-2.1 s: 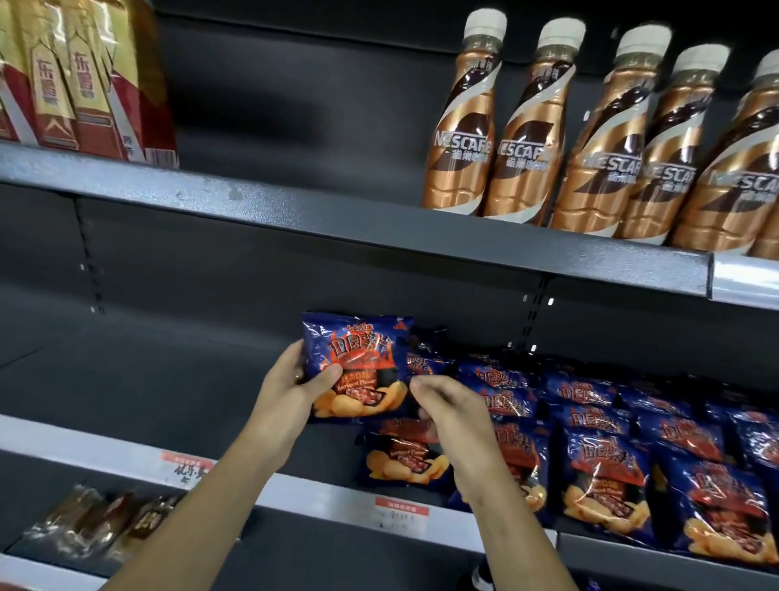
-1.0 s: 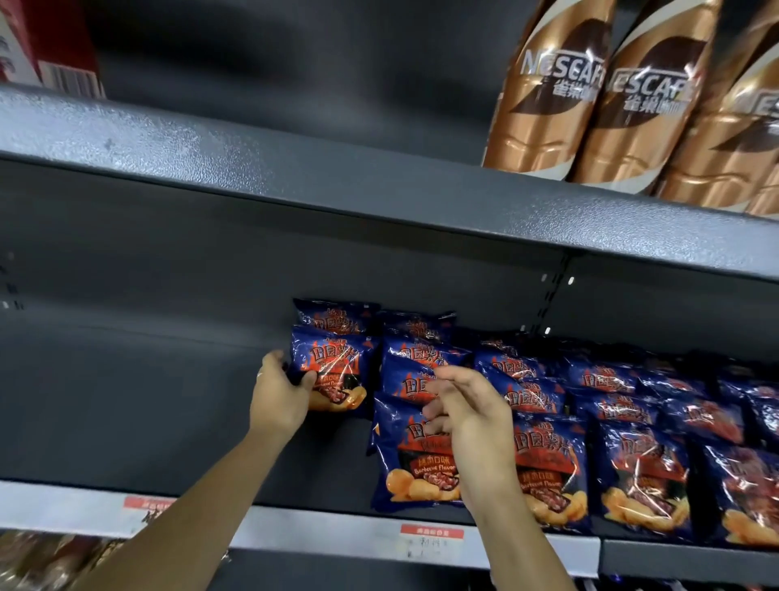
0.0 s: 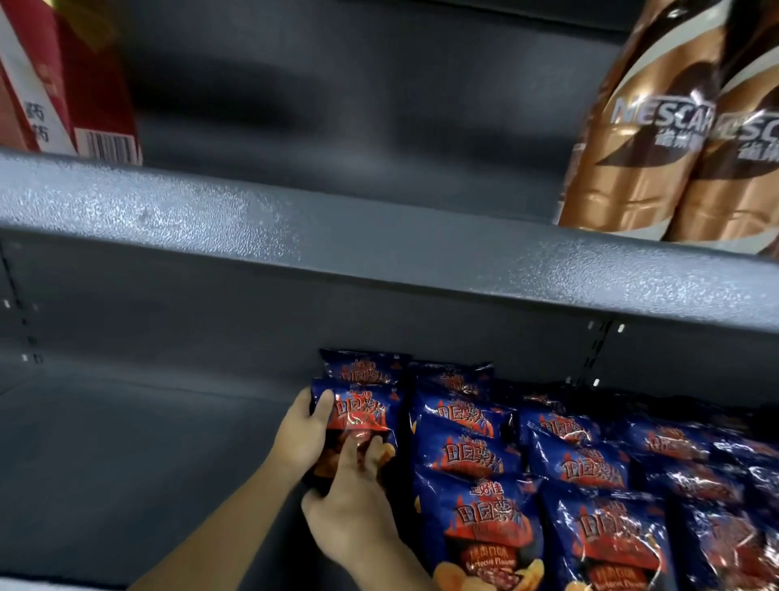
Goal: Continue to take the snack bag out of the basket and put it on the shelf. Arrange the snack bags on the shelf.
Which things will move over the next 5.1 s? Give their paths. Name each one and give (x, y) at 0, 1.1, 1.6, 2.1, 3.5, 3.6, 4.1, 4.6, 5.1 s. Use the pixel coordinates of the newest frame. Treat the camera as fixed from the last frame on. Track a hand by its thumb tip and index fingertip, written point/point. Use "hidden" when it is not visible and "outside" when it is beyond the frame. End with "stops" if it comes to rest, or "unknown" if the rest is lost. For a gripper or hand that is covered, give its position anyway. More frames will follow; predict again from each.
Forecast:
blue chip bag: (483, 536) (483, 536) (483, 536) (475, 488) (470, 503) stops
blue chip bag: (612, 548) (612, 548) (612, 548) (612, 548) (612, 548) (612, 548) (594, 522) (599, 528) (607, 536)
left hand: (328, 389)/(333, 399) (397, 413)/(387, 398) (460, 459)/(422, 443) (477, 457)/(453, 452) (600, 474)/(574, 431) (628, 505)/(584, 422) (595, 495)/(563, 423) (600, 494)/(571, 420) (717, 499)/(671, 430)
right hand: (308, 485)/(352, 427) (427, 480)/(427, 427) (500, 589)/(478, 579) (480, 536)/(468, 507) outside/(631, 574) outside (592, 563)/(569, 528) (619, 570)/(597, 543) (728, 581)/(714, 554)

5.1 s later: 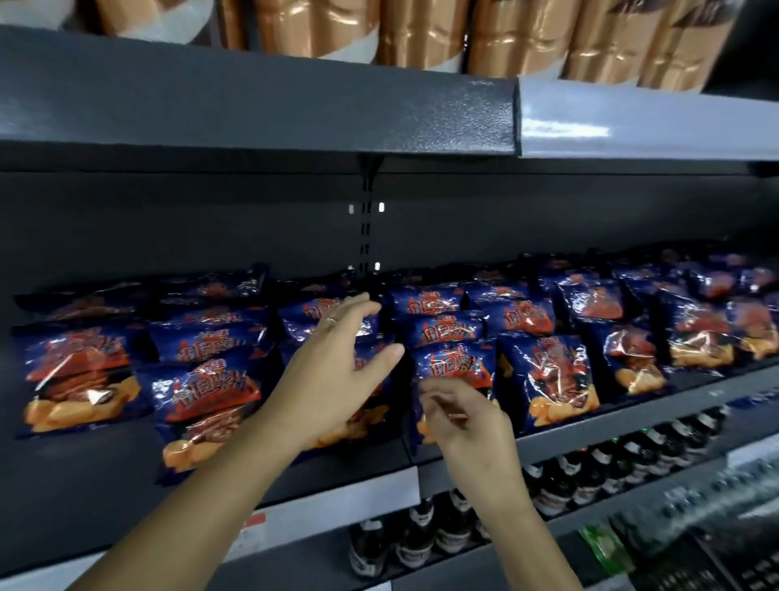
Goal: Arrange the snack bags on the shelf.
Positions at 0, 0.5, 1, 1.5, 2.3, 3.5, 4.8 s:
blue chip bag: (454, 388) (452, 380) (445, 367) (448, 376) stops
blue chip bag: (554, 380) (554, 380) (554, 380) (554, 380) (549, 378) (548, 362) (541, 360)
blue chip bag: (631, 358) (631, 358) (631, 358) (631, 358) (631, 358) (643, 353) (599, 342)
left hand: (399, 344)/(381, 294) (458, 368)/(426, 299) (462, 350)/(413, 295) (460, 354)/(416, 287) (559, 362)/(522, 294) (590, 338)/(551, 281) (605, 337)/(572, 273)
right hand: (428, 404)/(416, 387) (454, 407)/(435, 383) (449, 386)/(425, 366) (469, 383)/(453, 370) (575, 387)/(563, 373) (630, 361)/(610, 330) (619, 369)/(611, 332)

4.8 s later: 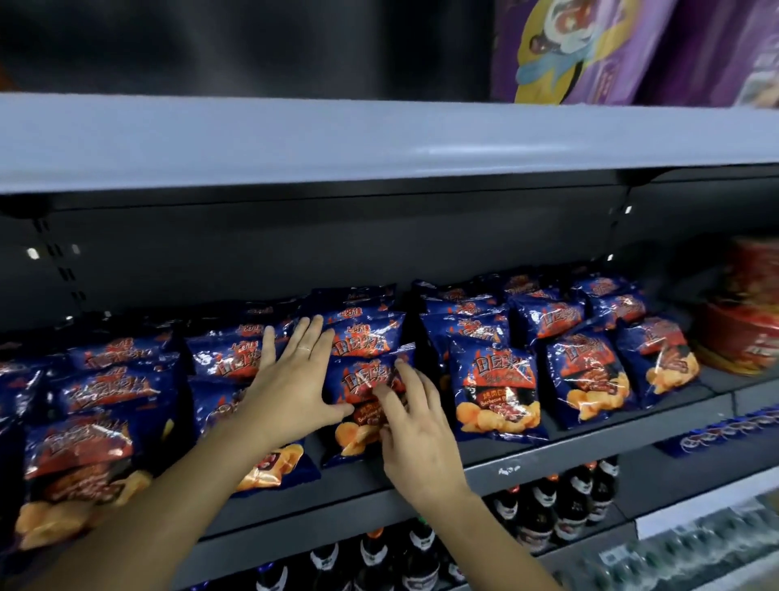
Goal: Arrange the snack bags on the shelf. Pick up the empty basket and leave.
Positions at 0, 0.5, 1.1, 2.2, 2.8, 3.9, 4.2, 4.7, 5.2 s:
blue chip bag: (368, 402) (379, 419) stops
blue chip bag: (495, 389) (494, 391) (475, 377) (472, 369) (465, 374) (475, 379) (465, 385) stops
blue chip bag: (588, 378) (588, 378) (588, 378) (588, 378) (588, 378) (588, 378) (588, 378) (590, 367) (559, 360)
blue chip bag: (469, 333) (469, 333) (470, 330) (465, 320) (448, 319) (444, 325) stops
left hand: (358, 399)/(330, 317) (423, 413)/(413, 360) (480, 397)/(447, 354) (475, 380)/(424, 342) (462, 377)/(424, 344) (466, 351)/(428, 313) (548, 337)/(542, 312) (603, 364)/(583, 301) (574, 353)/(554, 287)
right hand: (391, 437)/(378, 390) (473, 411)/(475, 369) (496, 400)/(522, 340) (494, 379)/(520, 325) (488, 305)/(492, 311) (493, 284)/(493, 278) (573, 270)/(563, 267) (602, 386)/(604, 353) (566, 368)/(585, 326)

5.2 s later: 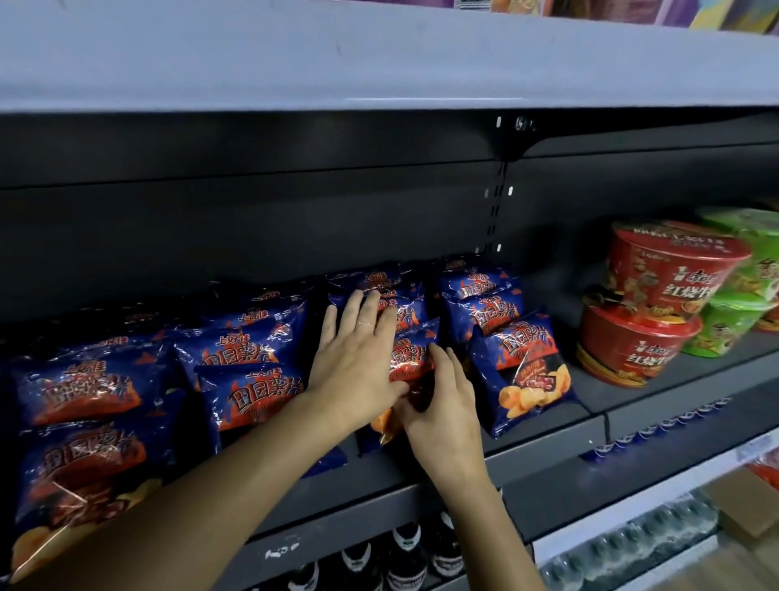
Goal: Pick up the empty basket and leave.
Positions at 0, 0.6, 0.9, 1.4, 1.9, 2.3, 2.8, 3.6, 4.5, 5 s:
blue chip bag: (399, 384) (398, 399) (387, 393) (363, 400) (367, 402) stops
blue chip bag: (523, 368) (523, 368) (523, 368) (523, 368) (523, 368) (523, 368) (512, 367) (485, 355) (463, 363) (473, 366)
blue chip bag: (399, 316) (397, 323) (391, 322) (369, 328) (358, 333) stops
blue chip bag: (488, 314) (488, 314) (488, 314) (488, 314) (488, 314) (488, 314) (498, 306) (481, 294) (455, 310) (460, 310)
left hand: (413, 376)/(393, 293) (405, 363)/(394, 286) (393, 370)/(391, 311) (368, 375)/(366, 313) (383, 330)/(372, 261) (419, 288)/(405, 264) (514, 327)/(479, 267) (496, 328)/(471, 294) (471, 311)/(445, 258) (478, 296)/(459, 269)
right hand: (401, 396)/(432, 339) (382, 386)/(433, 320) (364, 384)/(417, 310) (343, 391)/(386, 310) (372, 342)/(420, 293) (446, 304)/(458, 277) (499, 386)/(568, 324) (483, 374)/(508, 308) (464, 376)/(487, 309) (508, 305)/(532, 274)

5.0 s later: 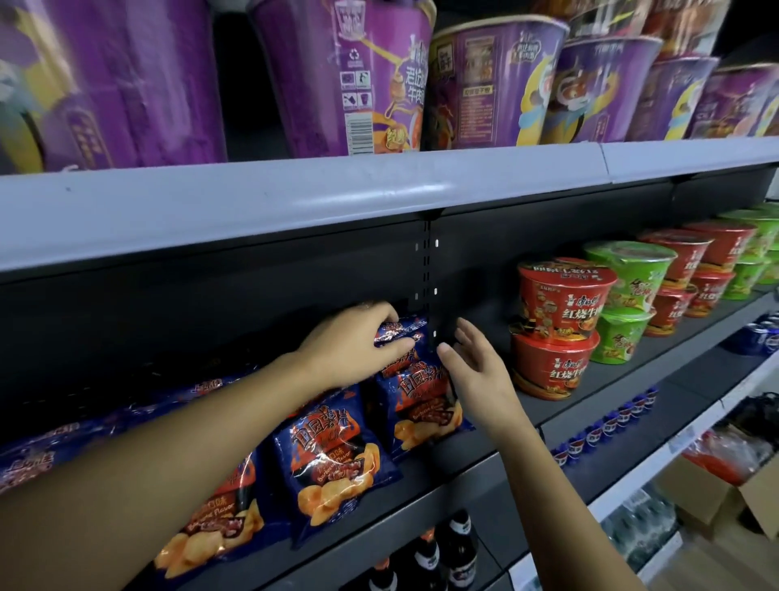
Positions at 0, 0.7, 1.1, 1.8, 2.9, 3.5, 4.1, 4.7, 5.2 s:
blue chip bag: (402, 353) (384, 367) (384, 367) hidden hidden hidden hidden hidden hidden
left hand: (413, 339)/(397, 318) (271, 575)/(268, 588) outside outside outside outside outside outside outside
right hand: (440, 343)/(458, 315) (377, 475)/(368, 483) outside outside outside outside outside outside unknown

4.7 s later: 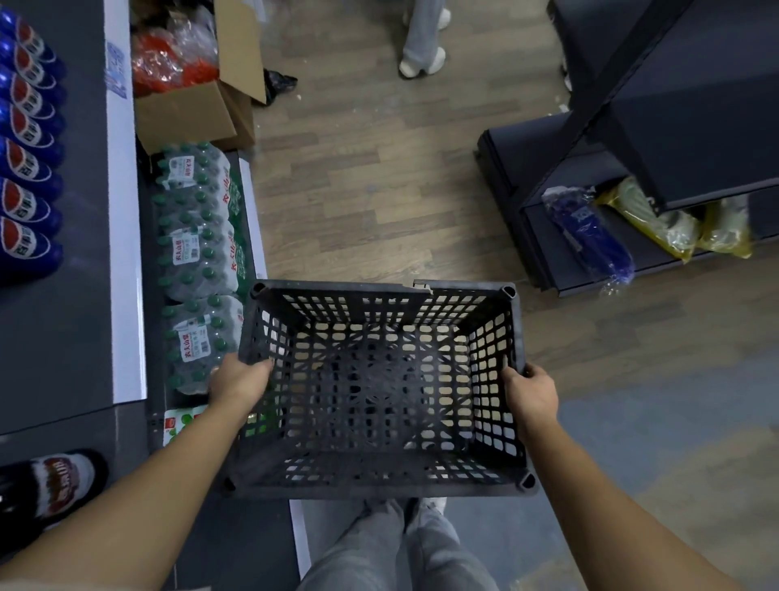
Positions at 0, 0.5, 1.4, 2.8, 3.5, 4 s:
black plastic basket: (382, 390) (463, 398) (747, 457) outside outside outside
left hand: (269, 361)/(255, 363) (355, 332)/(338, 330) (657, 337)/(619, 322) outside outside outside
right hand: (505, 368)/(509, 364) (604, 412)/(600, 407) outside outside outside outside

